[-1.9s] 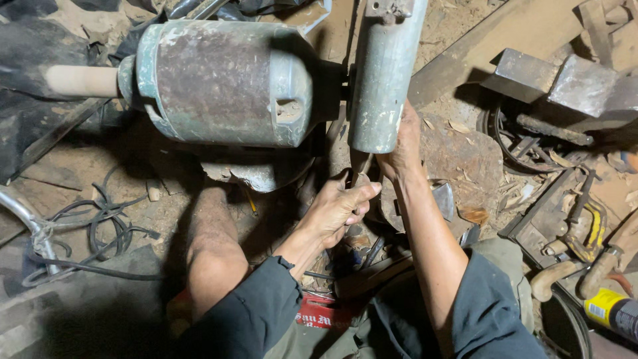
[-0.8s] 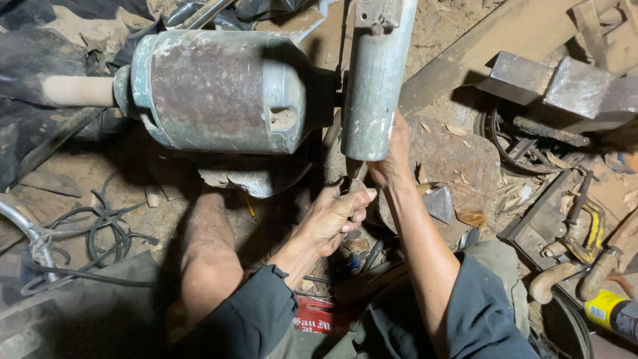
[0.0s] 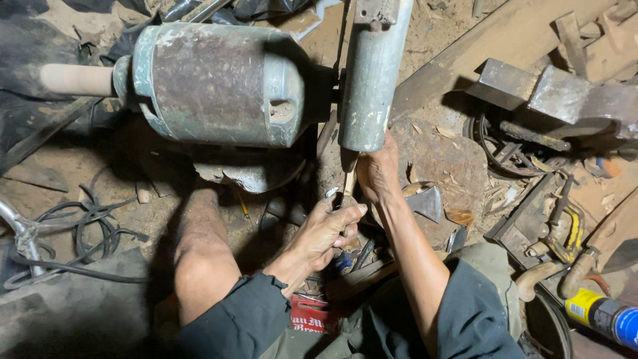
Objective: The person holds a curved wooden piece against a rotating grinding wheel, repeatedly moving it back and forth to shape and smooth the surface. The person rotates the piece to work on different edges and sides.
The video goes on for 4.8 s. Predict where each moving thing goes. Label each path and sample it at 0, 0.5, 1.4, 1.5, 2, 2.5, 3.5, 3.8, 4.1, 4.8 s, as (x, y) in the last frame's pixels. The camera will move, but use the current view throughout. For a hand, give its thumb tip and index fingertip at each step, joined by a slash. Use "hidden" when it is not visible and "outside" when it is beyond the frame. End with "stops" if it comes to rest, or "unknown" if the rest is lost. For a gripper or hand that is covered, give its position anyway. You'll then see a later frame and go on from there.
long shaped pale wooden piece: (352, 168) (351, 172) (392, 135) (391, 134) (353, 163) (354, 163) (348, 176) (361, 166) stops
left hand: (361, 208)/(352, 210) (362, 206)/(350, 212) (371, 237)/(348, 204) (376, 228)/(357, 184) (370, 199)/(358, 194) (365, 197)/(360, 198) (356, 239)/(348, 236) (364, 253)/(355, 241) (366, 212)/(361, 202) (360, 220)/(357, 211)
right hand: (359, 134)/(362, 119) (365, 128)/(361, 120) (405, 152)/(391, 147) (398, 147)/(385, 136) (366, 112)/(362, 91) (364, 114)/(361, 98) (354, 150)/(359, 129) (375, 152)/(375, 123) (369, 125)/(363, 107) (357, 137)/(366, 100)

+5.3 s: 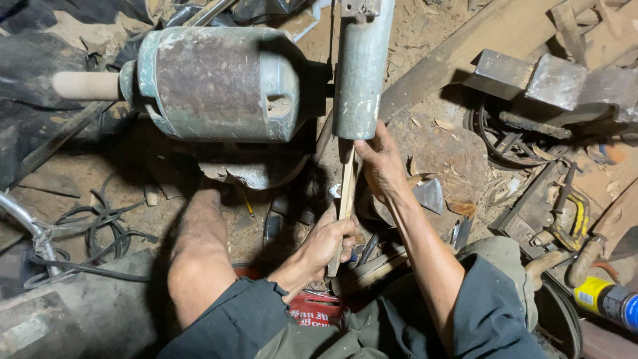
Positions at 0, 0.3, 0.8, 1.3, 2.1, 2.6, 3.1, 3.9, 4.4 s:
long shaped pale wooden piece: (350, 170) (348, 176) (354, 186) (358, 158) (350, 172) (349, 181) (360, 159) (355, 159) (349, 179)
left hand: (354, 228)/(352, 221) (353, 236)/(351, 226) (353, 256)/(338, 224) (363, 214)/(360, 203) (353, 219)/(355, 221) (355, 235)/(354, 229) (371, 224)/(365, 211) (362, 210)/(355, 207) (356, 232)/(356, 226)
right hand: (353, 143)/(362, 113) (354, 147)/(360, 120) (364, 174)/(367, 136) (369, 134)/(366, 112) (356, 143)/(366, 110) (355, 150)/(363, 122) (370, 137)/(369, 113) (358, 135)/(366, 99) (355, 148)/(361, 120)

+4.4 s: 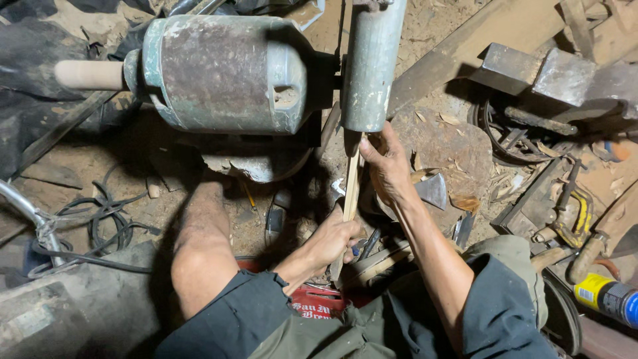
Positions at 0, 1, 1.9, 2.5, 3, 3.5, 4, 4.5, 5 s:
long shaped pale wooden piece: (353, 175) (375, 154) (359, 153) (353, 171) (352, 184) (358, 178) (378, 168) (364, 151) (362, 151)
left hand: (359, 228)/(359, 223) (371, 246)/(359, 202) (364, 212)/(360, 200) (358, 242)/(355, 225) (353, 260)/(356, 230) (349, 276)/(343, 234) (372, 267)/(335, 219) (374, 205)/(367, 188) (372, 186)/(358, 189)
right hand: (359, 144)/(366, 115) (394, 127)/(391, 96) (362, 122)/(366, 92) (357, 146)/(364, 122) (354, 162)/(361, 135) (362, 183)/(367, 149) (391, 170)/(385, 131) (372, 108)/(367, 97) (370, 94)/(363, 87)

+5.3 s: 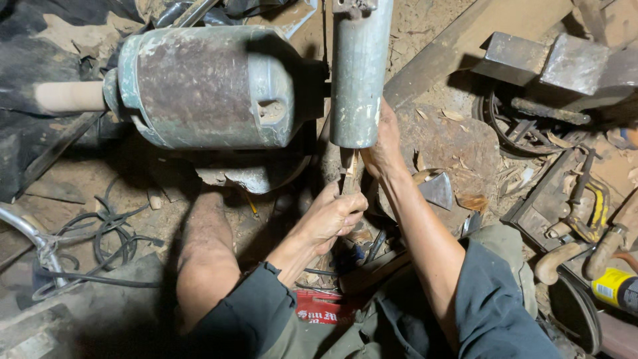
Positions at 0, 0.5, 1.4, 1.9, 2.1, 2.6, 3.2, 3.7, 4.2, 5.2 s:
long shaped pale wooden piece: (354, 160) (351, 167) (366, 157) (356, 155) (356, 157) (353, 168) (352, 183) (354, 188) (388, 166) (362, 181)
left hand: (366, 202)/(354, 202) (363, 219)/(351, 221) (359, 252)/(330, 212) (365, 212)/(364, 197) (360, 213)/(361, 189) (361, 235)/(361, 209) (355, 258)/(352, 224) (354, 279)/(354, 254) (372, 263)/(330, 218) (363, 239)/(342, 199)
right hand: (357, 104)/(354, 87) (352, 123)/(355, 98) (382, 146)/(377, 117) (363, 114)/(364, 80) (356, 109)/(356, 83) (354, 138)/(353, 114) (355, 155)/(357, 129) (361, 183)/(368, 142) (415, 185)/(408, 135) (377, 162)/(383, 127)

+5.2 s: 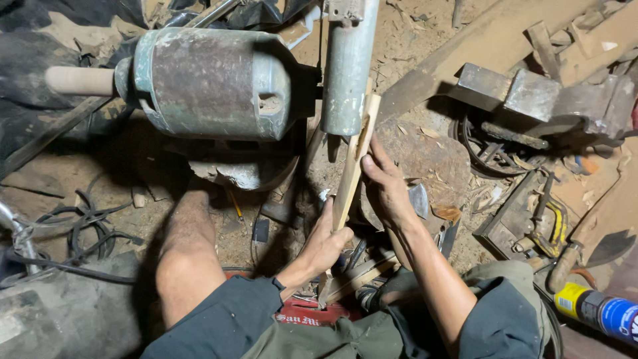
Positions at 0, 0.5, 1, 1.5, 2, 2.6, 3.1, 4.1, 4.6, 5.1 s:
long shaped pale wooden piece: (349, 179) (340, 182) (340, 190) (339, 187) (340, 190) (359, 192) (352, 188) (340, 193) (340, 187) (341, 186)
left hand: (348, 234)/(329, 199) (347, 217)/(345, 209) (347, 235)/(345, 229) (348, 220)/(346, 212) (346, 228)/(346, 221) (354, 250)/(329, 213) (359, 228)/(330, 195) (347, 235)/(343, 226) (349, 220)/(346, 213) (350, 218)/(346, 212)
right hand: (364, 159)/(369, 132) (349, 148)/(346, 128) (348, 168)/(350, 141) (349, 154)/(347, 135) (347, 161)/(346, 140) (386, 179)/(374, 149) (372, 155)/(362, 132) (349, 163)/(351, 139) (353, 149)/(347, 133) (354, 148)/(349, 139)

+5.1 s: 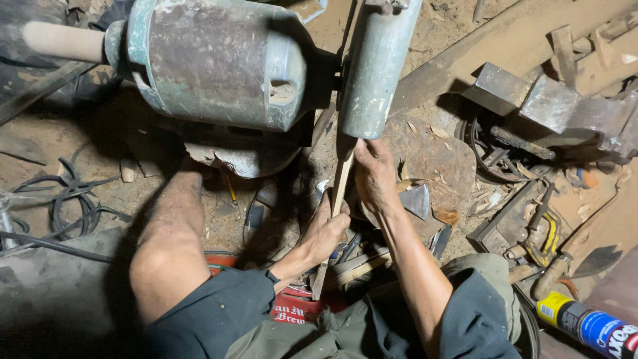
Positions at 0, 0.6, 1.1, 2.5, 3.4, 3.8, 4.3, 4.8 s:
long shaped pale wooden piece: (341, 184) (337, 195) (352, 194) (338, 200) (341, 202) (362, 189) (350, 177) (342, 180)
left hand: (348, 219)/(344, 211) (341, 234)/(339, 228) (348, 243)/(323, 205) (342, 248)/(339, 239) (342, 253)/(337, 231) (350, 244)/(325, 200) (355, 213)/(349, 187) (349, 217)/(345, 207)
right hand: (359, 145)/(354, 134) (352, 161)/(353, 136) (381, 177)/(377, 137) (349, 170)/(350, 142) (355, 179)/(354, 151) (397, 174)/(380, 148) (372, 135)/(362, 123) (362, 142)/(357, 129)

